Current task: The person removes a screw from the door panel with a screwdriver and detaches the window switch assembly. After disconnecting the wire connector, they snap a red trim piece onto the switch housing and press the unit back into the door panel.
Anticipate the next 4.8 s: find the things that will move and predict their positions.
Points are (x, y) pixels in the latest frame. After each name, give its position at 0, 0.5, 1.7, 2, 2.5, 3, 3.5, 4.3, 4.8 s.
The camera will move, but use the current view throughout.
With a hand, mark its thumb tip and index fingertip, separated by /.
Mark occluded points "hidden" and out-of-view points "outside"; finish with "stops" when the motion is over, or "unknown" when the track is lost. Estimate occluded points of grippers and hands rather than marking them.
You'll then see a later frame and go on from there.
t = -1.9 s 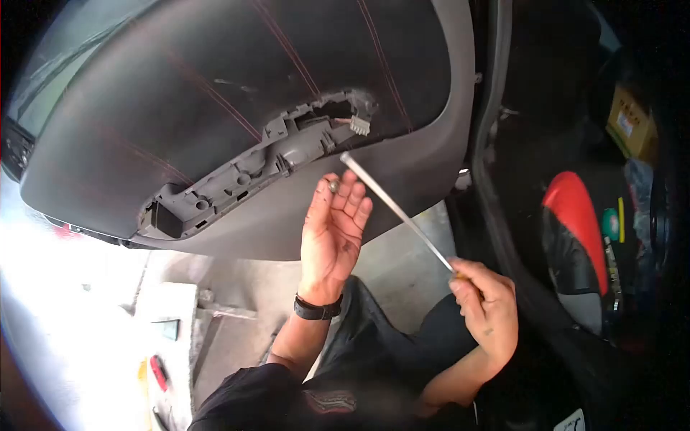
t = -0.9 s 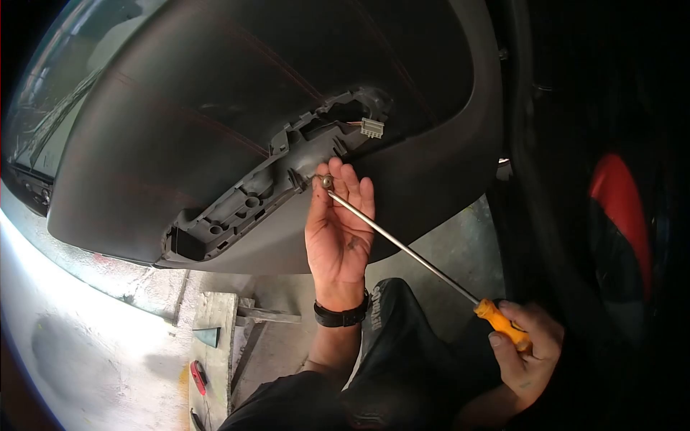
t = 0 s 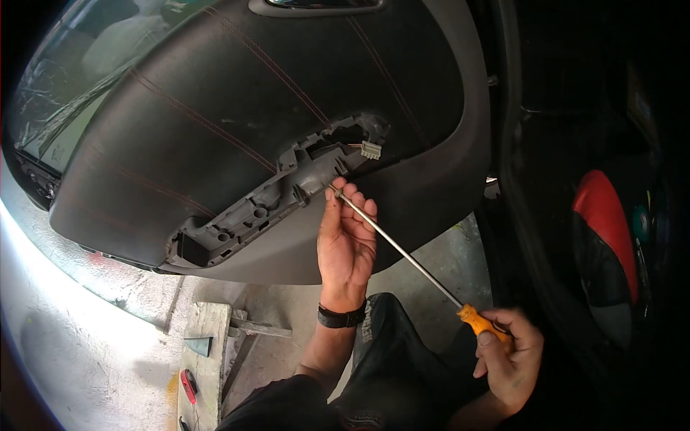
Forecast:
orange-handled screwdriver: (429, 276) (410, 271) (389, 262) (385, 258) (370, 263) (367, 259) (373, 251) (369, 255) (384, 253)
small metal screw: (336, 192) (321, 170) (304, 156) (303, 154) (301, 153) (300, 153) (301, 153) (298, 153) (304, 153)
left hand: (324, 198)/(335, 181) (308, 190)/(321, 164) (302, 196)/(314, 163) (301, 194)/(314, 164) (296, 197)/(309, 163) (304, 191)/(304, 162) (307, 190)/(304, 163) (302, 191)/(300, 163) (315, 190)/(304, 162)
right hand: (482, 333)/(485, 317) (457, 361)/(474, 329) (433, 348)/(438, 316) (427, 345)/(431, 313) (406, 355)/(410, 324) (406, 354)/(407, 322) (421, 344)/(418, 313) (414, 346)/(407, 315) (430, 338)/(431, 309)

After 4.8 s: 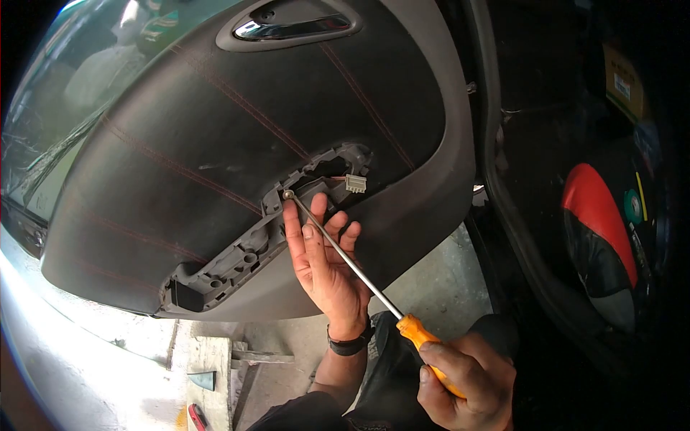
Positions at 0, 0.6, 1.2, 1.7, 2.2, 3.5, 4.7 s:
orange-handled screwdriver: (379, 295) (407, 264) (445, 227) (433, 232) (409, 247) (402, 313) (402, 313)
small metal screw: (288, 194) (287, 200) (293, 218) (298, 232) (306, 231) (283, 248) (307, 245)
left hand: (303, 233)/(289, 201) (298, 226)/(282, 205) (293, 228)/(285, 207) (303, 232)/(293, 210) (307, 235)/(304, 218) (263, 252)/(274, 235) (286, 245)/(303, 224)
right hand: (432, 369)/(430, 346) (455, 362)/(479, 322) (455, 338)/(458, 301) (437, 339)/(446, 306) (442, 334)/(445, 305) (462, 363)/(465, 334) (464, 362)/(465, 340)

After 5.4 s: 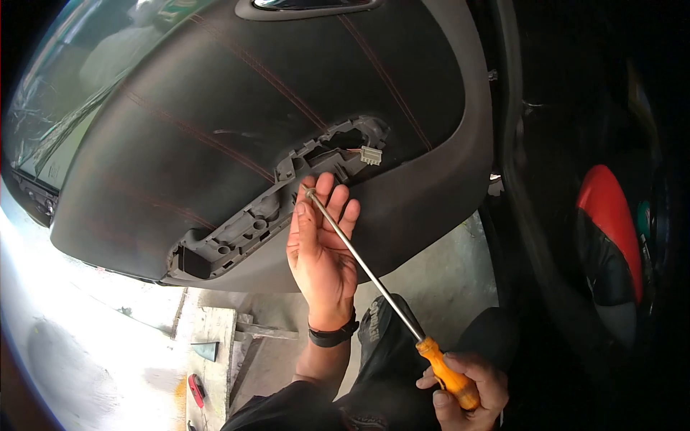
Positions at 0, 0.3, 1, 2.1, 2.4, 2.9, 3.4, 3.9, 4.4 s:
orange-handled screwdriver: (395, 306) (385, 295) (379, 289) (371, 283) (369, 285) (359, 278) (357, 273) (367, 274) (367, 270)
small metal screw: (308, 192) (302, 181) (301, 168) (298, 160) stops
left hand: (294, 209)/(306, 180) (297, 206)/(302, 174) (305, 203)/(302, 170) (302, 205)/(301, 170) (301, 204)/(301, 170) (300, 197)/(301, 167) (302, 204)/(299, 174) stops
right hand: (436, 394)/(450, 356) (429, 377)/(439, 346) (416, 377)/(428, 347) (405, 373)/(414, 341) (399, 374)/(409, 341) (399, 373)/(399, 338) (397, 363)/(393, 334) (406, 366)/(401, 331) (418, 360)/(405, 331)

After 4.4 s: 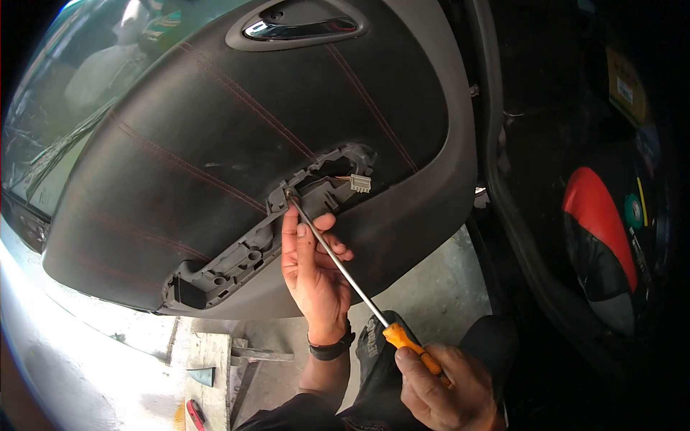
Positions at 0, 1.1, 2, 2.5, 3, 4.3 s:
right hand: (418, 375)/(404, 351) (413, 379)/(412, 348) (417, 369)/(411, 340) (421, 370)/(398, 338) (416, 375)/(405, 340) (401, 364)/(408, 327)

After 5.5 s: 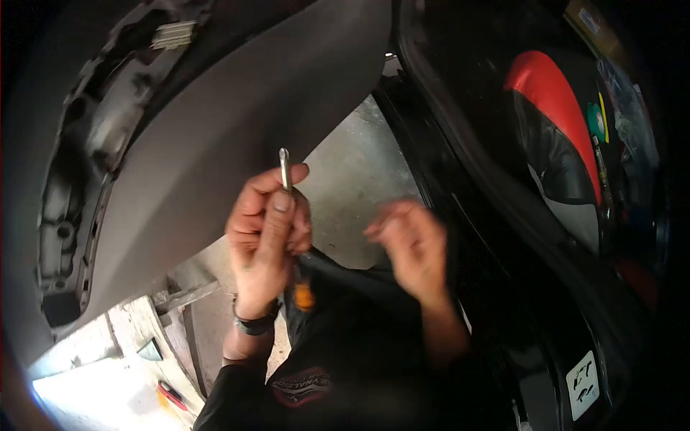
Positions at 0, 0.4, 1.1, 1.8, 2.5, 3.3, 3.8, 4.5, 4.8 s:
orange-handled screwdriver: (291, 221) (348, 268) (385, 261) (367, 288) (342, 283) (331, 288) (307, 287) (258, 280) (231, 280)
small metal screw: hidden hidden hidden (266, 189) (210, 195) (199, 172) (153, 161) (74, 145) (66, 143)
left hand: (277, 194)/(294, 167) (366, 189)/(372, 189) (384, 211)/(389, 207) (249, 194)/(264, 172) (192, 204)/(206, 170) (179, 184)/(203, 152) (144, 197)/(156, 133) (98, 191)/(91, 131) (94, 184)/(87, 129)
right hand: (380, 225)/(380, 215) (336, 322)/(338, 308) (373, 325)/(378, 312) (401, 350)/(406, 321) (394, 352)/(401, 327) (377, 361)/(378, 325) (375, 362)/(375, 330) (341, 354)/(338, 308) (327, 352)/(315, 304)

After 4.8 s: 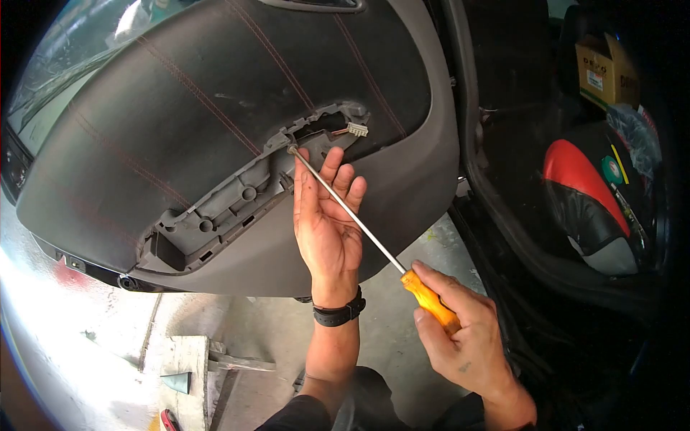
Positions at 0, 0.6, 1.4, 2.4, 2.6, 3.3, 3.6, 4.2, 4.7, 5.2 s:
orange-handled screwdriver: (377, 244) (381, 233) (384, 228) (347, 176) (352, 173) (356, 189) (360, 185) (356, 183) (350, 188) (409, 168)
left hand: (300, 179)/(308, 151) (306, 176)/(302, 150) (303, 174)/(300, 147) (293, 157)/(299, 142) (292, 153)/(298, 142) (292, 172)/(289, 147) (293, 168)/(289, 145) (288, 169)/(291, 146) (282, 164)/(298, 140) (302, 149)/(312, 135)
right hand: (421, 314)/(421, 267) (425, 301)/(421, 249) (433, 292)/(425, 238) (461, 225)/(386, 159) (452, 212)/(397, 155) (429, 244)/(403, 172) (435, 241)/(403, 170) (443, 242)/(400, 171) (436, 244)/(392, 175) (494, 203)/(468, 150)

